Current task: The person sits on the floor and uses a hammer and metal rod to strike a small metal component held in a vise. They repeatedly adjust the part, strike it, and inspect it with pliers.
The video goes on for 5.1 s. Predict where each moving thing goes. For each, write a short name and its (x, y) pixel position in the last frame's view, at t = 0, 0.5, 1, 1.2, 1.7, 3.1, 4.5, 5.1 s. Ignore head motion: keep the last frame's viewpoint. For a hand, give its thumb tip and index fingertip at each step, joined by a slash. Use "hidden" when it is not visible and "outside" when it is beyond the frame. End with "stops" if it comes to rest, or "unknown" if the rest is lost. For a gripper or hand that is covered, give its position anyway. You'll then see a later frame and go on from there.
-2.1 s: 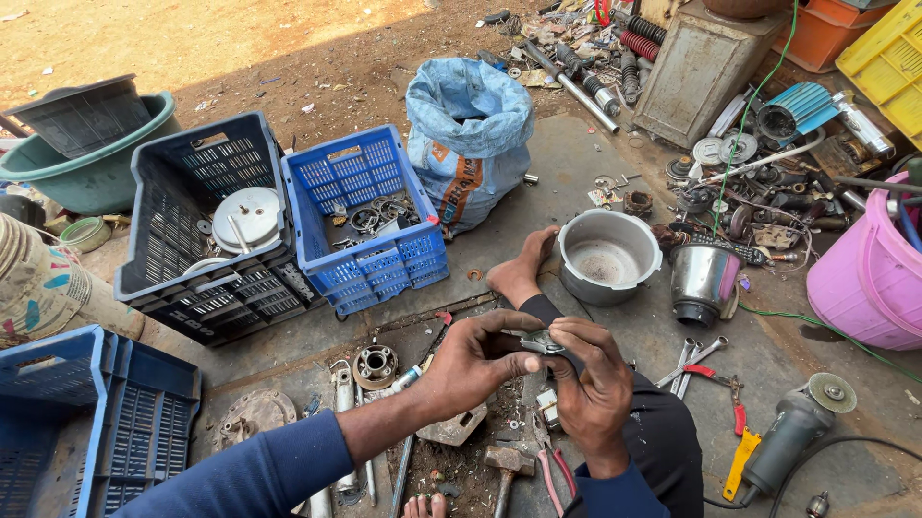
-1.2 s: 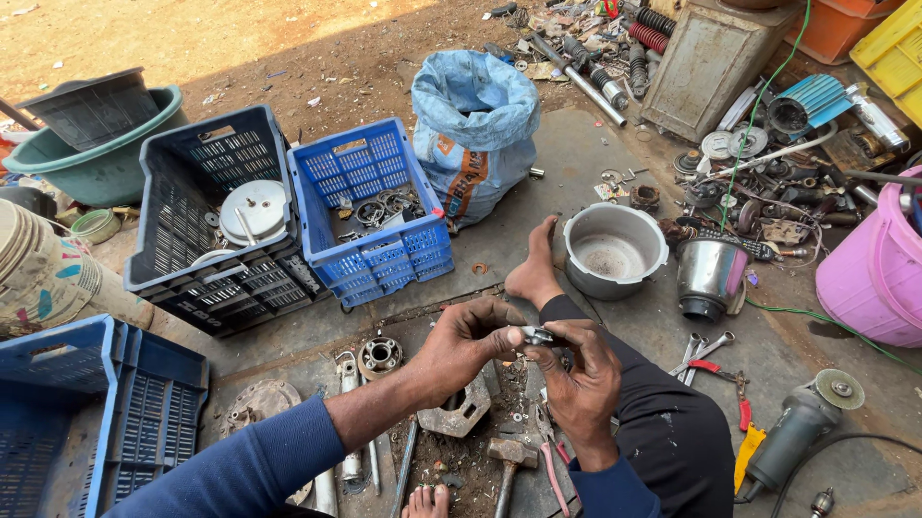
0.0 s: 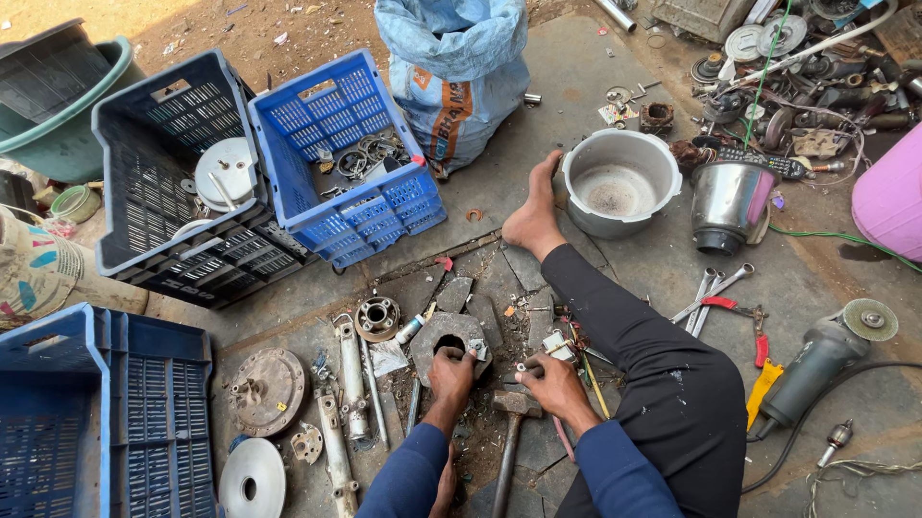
hammer: (511, 439) (511, 439) (511, 439) (511, 439) (511, 439) (523, 434) (512, 358) (519, 429)
steel chisel rod: (413, 403) (413, 399) (386, 368) (408, 337) (435, 325) (443, 330) (454, 332) (391, 362)
left hand: (467, 352)/(457, 355) (413, 425)/(399, 416) (392, 384)/(389, 383) (416, 339)/(409, 331) (453, 326)/(442, 319) (467, 330)/(457, 328) (478, 336)/(471, 324) (407, 376)/(391, 371)
right hand: (518, 375)/(527, 365) (516, 375)/(526, 365) (517, 371)/(527, 363) (517, 370)/(527, 362) (523, 373)/(534, 363) (509, 414)/(509, 420) (513, 381)/(526, 374) (506, 445)/(509, 447)

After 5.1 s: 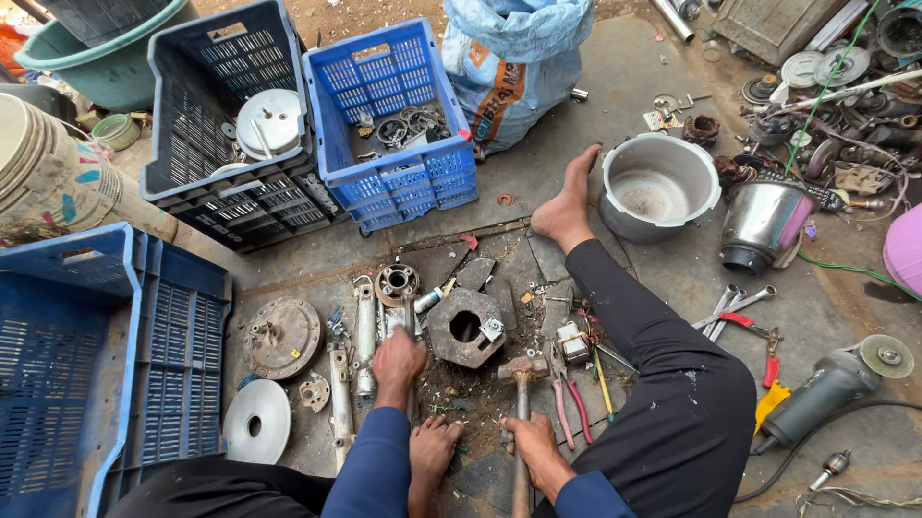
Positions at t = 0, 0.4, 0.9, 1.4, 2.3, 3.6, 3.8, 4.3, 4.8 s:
small silver metal component: (491, 329) (491, 329) (493, 331) (528, 282) (603, 304) (574, 299) (513, 312) (495, 329) (489, 324)
steel chisel rod: (411, 328) (393, 384) (393, 403) (393, 403) (393, 403) (393, 403) (393, 403) (393, 403) (395, 381)
left hand: (420, 346)/(405, 339) (396, 395)/(389, 395) (501, 344)/(484, 320) (515, 281)/(534, 280) (599, 324)/(604, 292) (570, 323)/(568, 286) (523, 316)/(506, 305) (487, 319)/(472, 329) (399, 381)/(388, 392)
right hand: (507, 425)/(510, 428) (510, 418)/(511, 432) (509, 416)/(518, 422) (505, 420)/(513, 425) (619, 313)/(625, 300) (597, 305)/(599, 282) (577, 328)/(580, 307) (553, 364)/(557, 351) (516, 398)/(536, 392)

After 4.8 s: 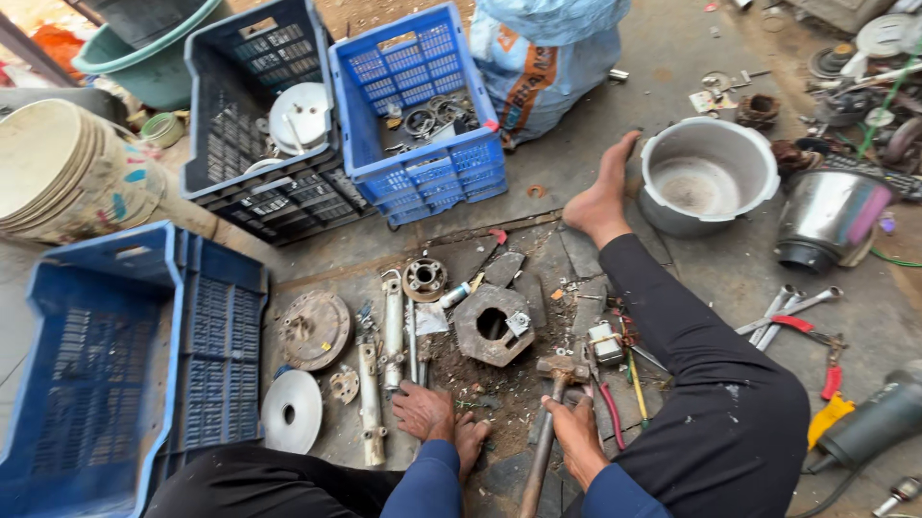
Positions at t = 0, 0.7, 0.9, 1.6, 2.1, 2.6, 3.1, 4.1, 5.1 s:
hammer: (552, 411) (550, 410) (550, 410) (551, 410) (582, 391) (584, 325) (586, 321) (624, 349) (618, 373)
steel chisel rod: (424, 377) (430, 321) (476, 280) (498, 279) (499, 283) (528, 295) (528, 298) (504, 287) (514, 310)
left hand: (429, 375)/(418, 385) (431, 325)/(430, 327) (479, 275)/(472, 264) (509, 283)/(492, 270) (518, 295)/(505, 283) (529, 310)/(531, 298) (530, 309)/(531, 297) (522, 300)/(513, 295) (525, 318)/(533, 313)
right hand: (548, 400)/(569, 393) (537, 405)/(573, 402) (537, 409)/(573, 409) (539, 420)/(561, 412) (571, 376)/(566, 378) (587, 350)/(589, 320) (594, 340)/(601, 314) (620, 365)/(606, 369) (615, 380)/(601, 389)

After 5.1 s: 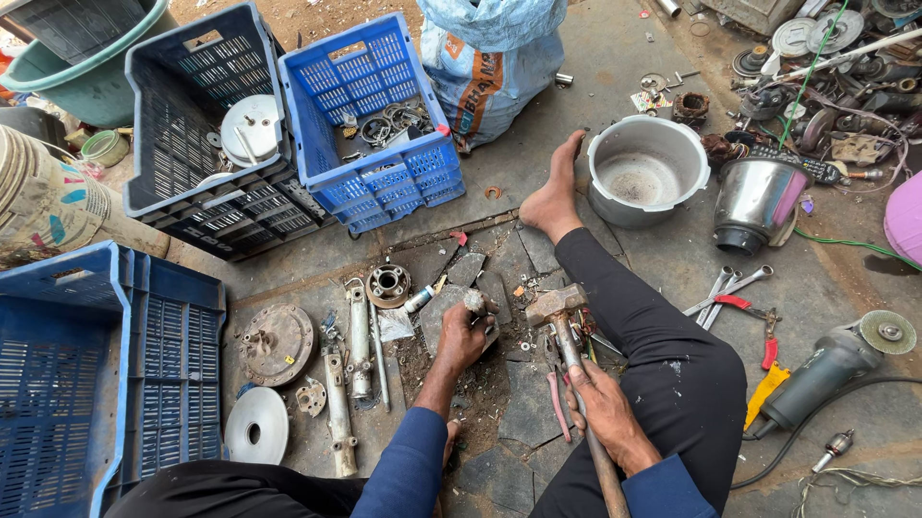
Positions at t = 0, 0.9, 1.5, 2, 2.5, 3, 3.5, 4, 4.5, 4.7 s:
small silver metal component: (488, 324) (488, 324) (488, 324) (488, 324) (488, 324) (488, 324) (488, 324) (486, 321) (528, 318) (553, 311)
hammer: (572, 358) (573, 365) (595, 357) (539, 331) (539, 315) (546, 370) (522, 399) (521, 391) (519, 406) (519, 406)
steel chisel rod: (473, 308) (469, 313) (473, 327) (465, 305) (478, 292) (464, 298) (396, 391) (407, 387) stops
left hand: (486, 316)/(493, 311) (487, 318)/(490, 312) (495, 325)/(499, 315) (490, 318)/(498, 306) (491, 319)/(496, 303) (482, 306)/(485, 296) (397, 361)/(390, 357) (491, 335)/(461, 316) (527, 331)/(525, 302) (554, 329)/(558, 298)
right hand: (572, 366)/(560, 377) (572, 372)/(562, 384) (598, 372)/(592, 342) (567, 362)/(566, 337) (554, 346)/(555, 326) (529, 383)/(539, 390) (510, 406)/(512, 411) (515, 413)/(533, 413) (540, 344)/(563, 330) (560, 316)/(572, 301)

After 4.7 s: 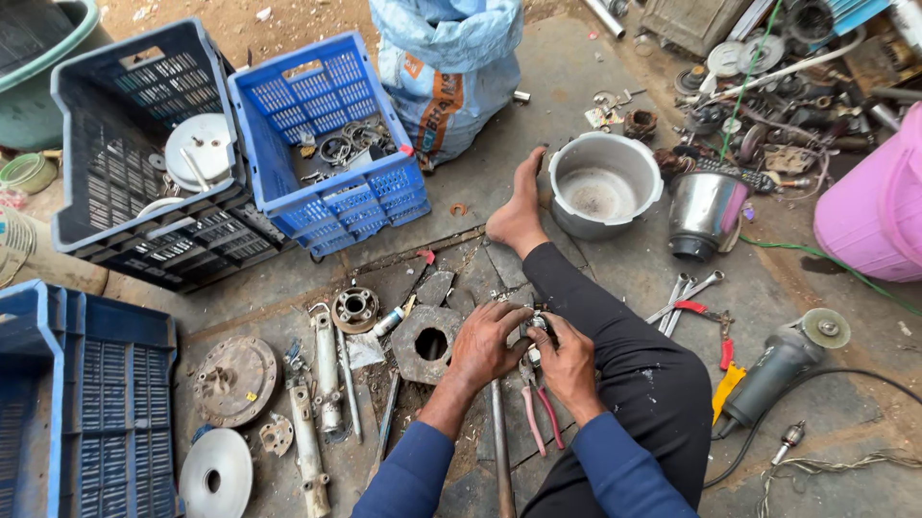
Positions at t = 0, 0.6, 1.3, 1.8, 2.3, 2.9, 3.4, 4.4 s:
small silver metal component: (524, 327) (553, 310) (577, 306) (497, 254) (500, 262) (506, 261) (520, 280) (509, 307)
pliers with pink and red handles: (536, 403) (536, 403) (536, 403) (536, 403) (527, 377) (556, 363) (574, 368) (546, 382)
left hand: (526, 343)/(528, 312) (552, 332)/(554, 296) (588, 339)/(563, 293) (500, 264)/(495, 252) (490, 257)/(498, 247) (495, 276)/(505, 251) (517, 278)/(530, 267) (483, 263)/(522, 288)
right hand: (530, 330)/(541, 314) (552, 321)/(566, 296) (576, 321)/(590, 298) (550, 320)/(564, 295) (530, 413)/(536, 398) (542, 388)/(541, 391) (572, 395)/(553, 397) (540, 407)/(552, 399)

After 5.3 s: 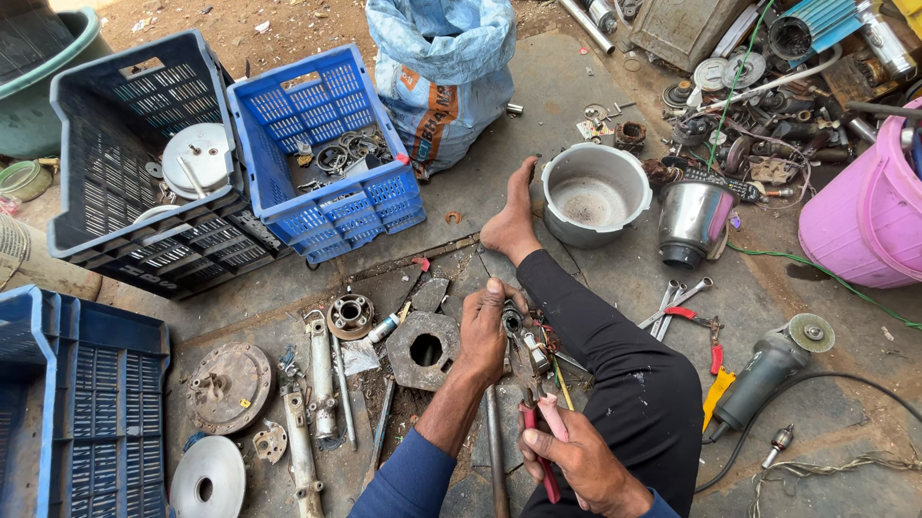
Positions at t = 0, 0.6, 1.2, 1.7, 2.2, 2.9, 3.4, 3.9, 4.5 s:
small silver metal component: (511, 317) (518, 305) (523, 302) (528, 297) (488, 283) (483, 287) (378, 214) hidden hidden
pliers with pink and red handles: (537, 407) (554, 393) (562, 383) (571, 372) (566, 376) (561, 374) (567, 364) (517, 361) (507, 372)
small round metal bushing: hidden hidden hidden hidden (504, 310) (509, 313) (468, 331) (444, 341) (438, 350)
left hand: (491, 281)/(524, 311) (506, 293)/(525, 300) (514, 283)/(519, 306) (510, 286)/(521, 303) (476, 278)/(502, 283) (479, 281)/(492, 293) (379, 244)/(389, 239) (438, 339)/(432, 337) (440, 347)/(435, 348)
right hand: (526, 431)/(518, 425) (561, 413)/(539, 418) (567, 413)/(536, 396) (566, 399)/(565, 405) (561, 396)/(551, 382) (553, 395)/(541, 384) (558, 388)/(546, 379) (510, 367)/(502, 374) (493, 228)/(522, 181)

